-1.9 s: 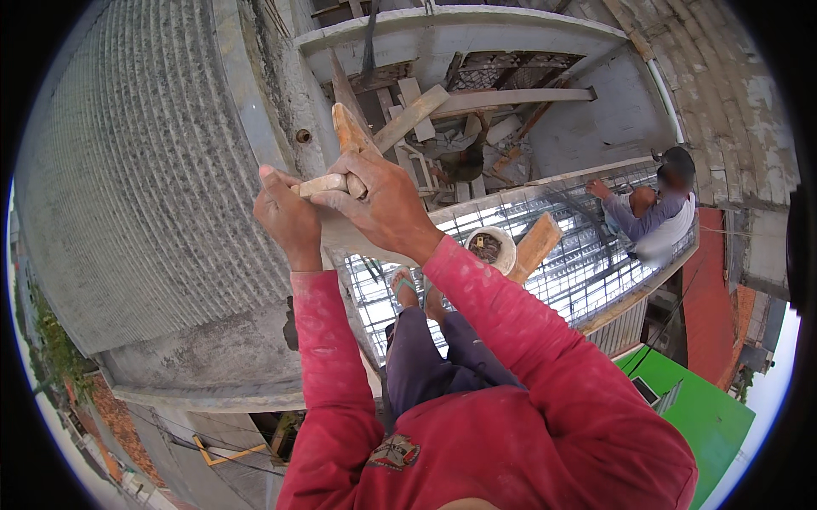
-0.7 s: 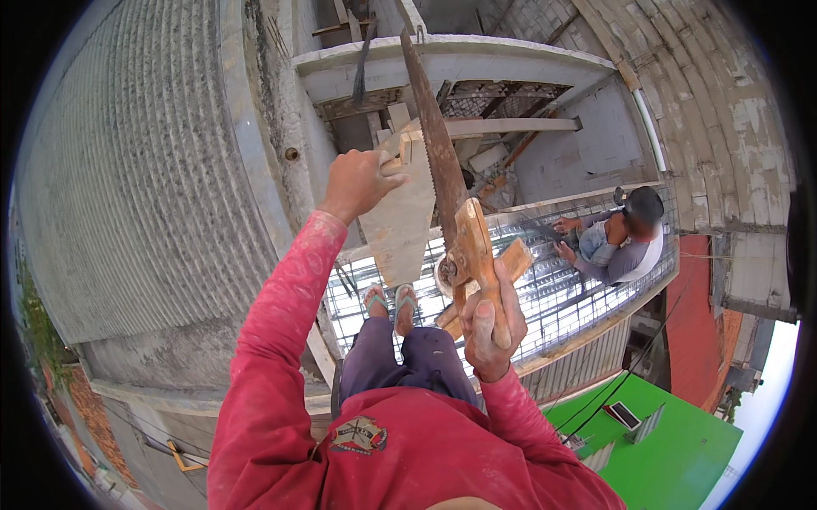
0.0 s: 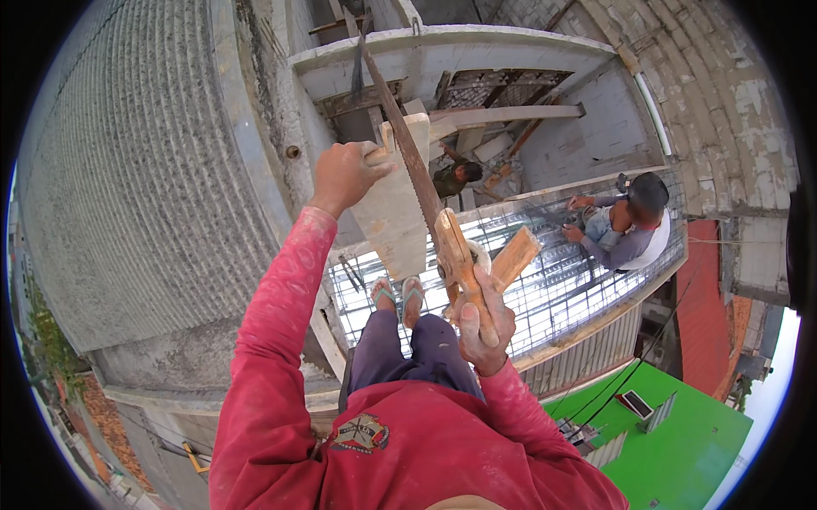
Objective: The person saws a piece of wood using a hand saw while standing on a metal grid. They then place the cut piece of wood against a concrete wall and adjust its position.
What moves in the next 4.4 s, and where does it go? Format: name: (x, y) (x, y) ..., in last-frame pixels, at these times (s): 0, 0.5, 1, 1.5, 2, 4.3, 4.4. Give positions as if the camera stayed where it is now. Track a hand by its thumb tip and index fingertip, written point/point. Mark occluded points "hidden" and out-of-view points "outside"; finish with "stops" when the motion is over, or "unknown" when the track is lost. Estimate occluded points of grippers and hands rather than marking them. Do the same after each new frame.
hand saw with wooden handle: (433, 210) (403, 181) (390, 192) (528, 182) (519, 296) (524, 306) (525, 306)
long wooden plank: (393, 210) (389, 209) (409, 173) (352, 209) (325, 223) (336, 257) (337, 256)
small wooden offcut: (387, 138) (377, 141) (344, 135) hidden hidden hidden hidden
left hand: (391, 168)/(373, 154) (376, 154)/(365, 138) (362, 137)/(356, 129) (295, 145)/(291, 149) (274, 166)/(272, 164) (220, 236)/(220, 225) (220, 235)/(219, 225)
right hand: (461, 304)/(476, 266) (429, 285)/(451, 227) (393, 295)/(407, 244) (544, 275)/(574, 235) (532, 327)/(540, 310) (526, 323)/(528, 312) (525, 322)/(527, 311)

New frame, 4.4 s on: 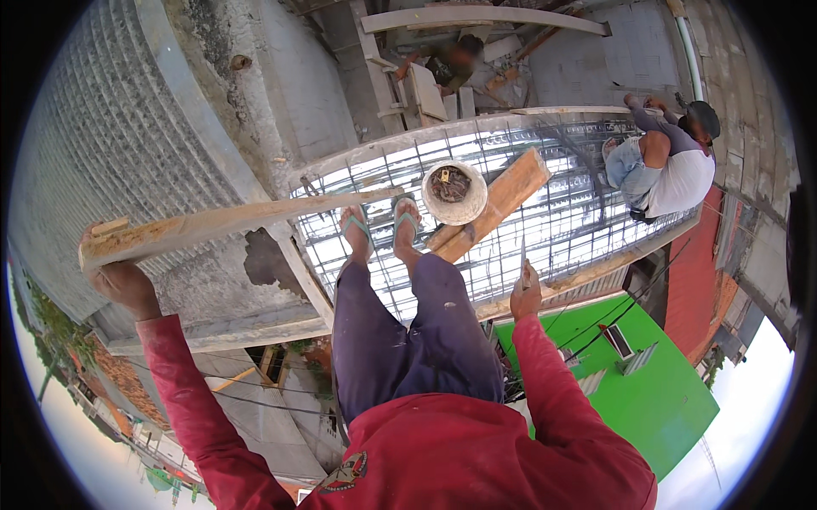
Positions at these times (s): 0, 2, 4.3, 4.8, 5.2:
hand saw with wooden handle: (523, 258) (526, 214) (483, 205) hidden hidden
long wooden plank: (255, 215) hidden (262, 219) (302, 198) (356, 124)
right hand: (522, 278)/(526, 263) (500, 221)/(509, 217) (325, 217)/(317, 203) (343, 198)/(340, 180) (425, 139)/(423, 115)

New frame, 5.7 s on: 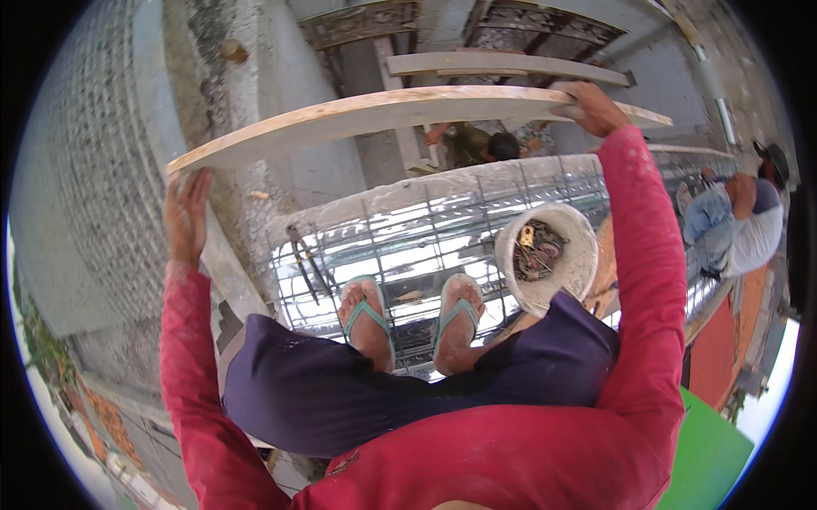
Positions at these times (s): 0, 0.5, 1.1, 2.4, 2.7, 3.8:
long wooden plank: (402, 107) (413, 147) (438, 164) (424, 174) (455, 170) (418, 175)
left hand: (182, 175)/(190, 161) (268, 199)/(260, 190) (263, 217)/(261, 207) (271, 219)/(272, 202) (271, 214)/(278, 203) (273, 215)/(280, 203)
right hand: (560, 112)/(558, 97) (535, 133)/(527, 120) (511, 155)/(500, 151) (517, 165)/(511, 158) (519, 168)/(508, 159) (510, 167)/(506, 158)

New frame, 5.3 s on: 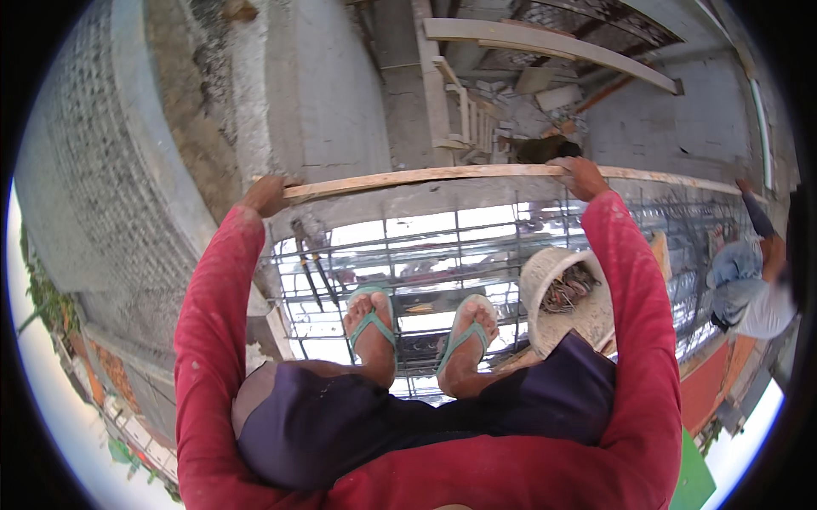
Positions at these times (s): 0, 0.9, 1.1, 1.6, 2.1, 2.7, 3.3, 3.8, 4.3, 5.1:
long wooden plank: (453, 172) (434, 177) (431, 178) (435, 174) (498, 168) (506, 167) (497, 165) (516, 166) (506, 166) (494, 164)
left hand: (287, 202)/(300, 187) (270, 211)/(278, 199) (271, 212)/(279, 199) (264, 206)/(272, 193) (288, 203)/(297, 185) (297, 195)/(307, 187) (298, 196)/(311, 185) (303, 200)/(317, 184) (304, 202)/(318, 186) (304, 201)/(310, 186)
right hand: (554, 176)/(550, 163) (557, 174)/(550, 162) (558, 176)/(552, 163) (552, 174)/(547, 162) (550, 176)/(544, 163) (551, 179)/(546, 165) (549, 172)/(539, 165) (567, 167)/(576, 144) (569, 167)/(565, 150) (549, 162)/(548, 161)

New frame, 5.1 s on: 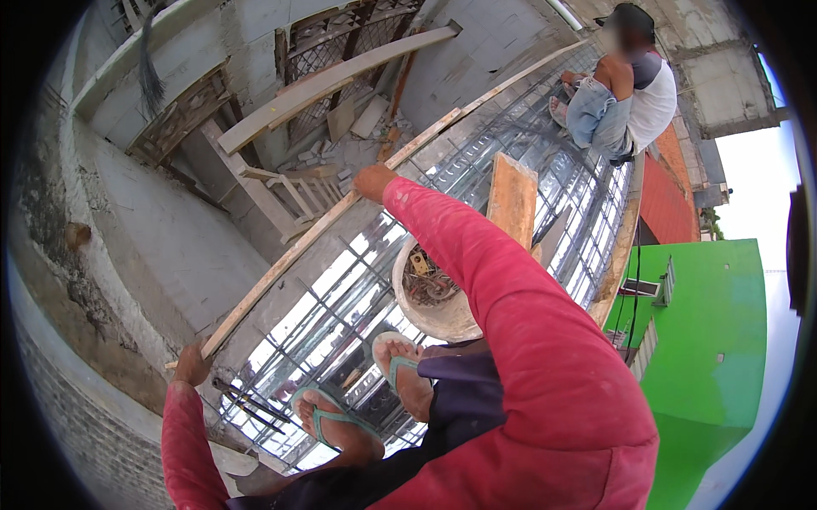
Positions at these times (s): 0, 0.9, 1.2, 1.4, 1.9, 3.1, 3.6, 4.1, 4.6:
long wooden plank: (319, 227) (295, 252) (289, 257) (286, 260) (291, 256) (312, 235) (319, 229) (319, 229) (306, 239)
left hand: (211, 358)/(208, 343) (206, 358)/(206, 343) (207, 357)/(207, 344) (208, 354)/(208, 343) (212, 353)/(209, 342) (211, 353)/(206, 345) (208, 365)/(202, 345) (201, 370)/(194, 347) (197, 367)/(194, 348)
right hand: (363, 188)/(363, 188) (367, 183)/(369, 183) (374, 178)/(372, 177) (374, 179)/(369, 179) (375, 181)/(374, 175) (368, 182)/(371, 182) stops

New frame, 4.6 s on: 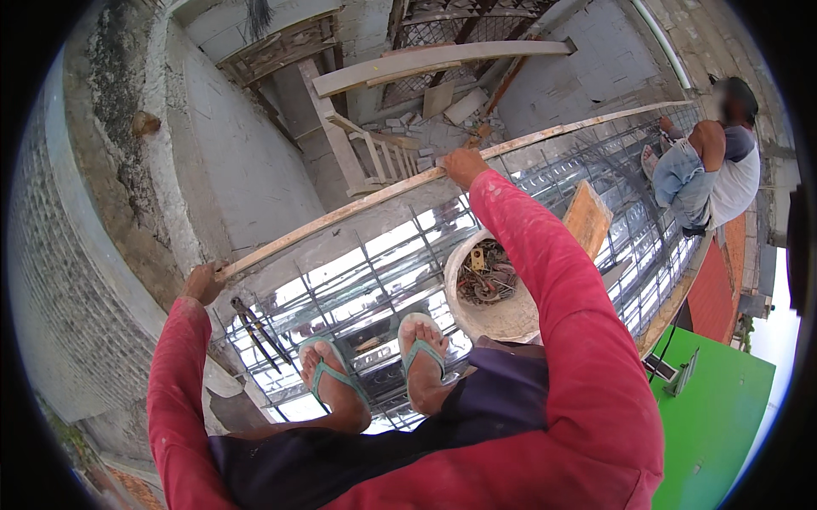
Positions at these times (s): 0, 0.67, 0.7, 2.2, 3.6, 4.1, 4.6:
long wooden plank: (377, 198) (363, 213) (358, 217) (356, 192) (342, 220) (373, 201) (371, 202)
left hand: (223, 281)/(227, 263) (231, 292)/(234, 278) (229, 291)/(233, 277) (203, 303)/(208, 284) (220, 281)/(223, 269) stops
right hand: (450, 164)/(450, 167) (462, 173)/(453, 173) (464, 173)/(454, 172) (467, 159)/(459, 151) (475, 164)/(472, 162) (458, 166)/(459, 168) (460, 168)/(459, 166)

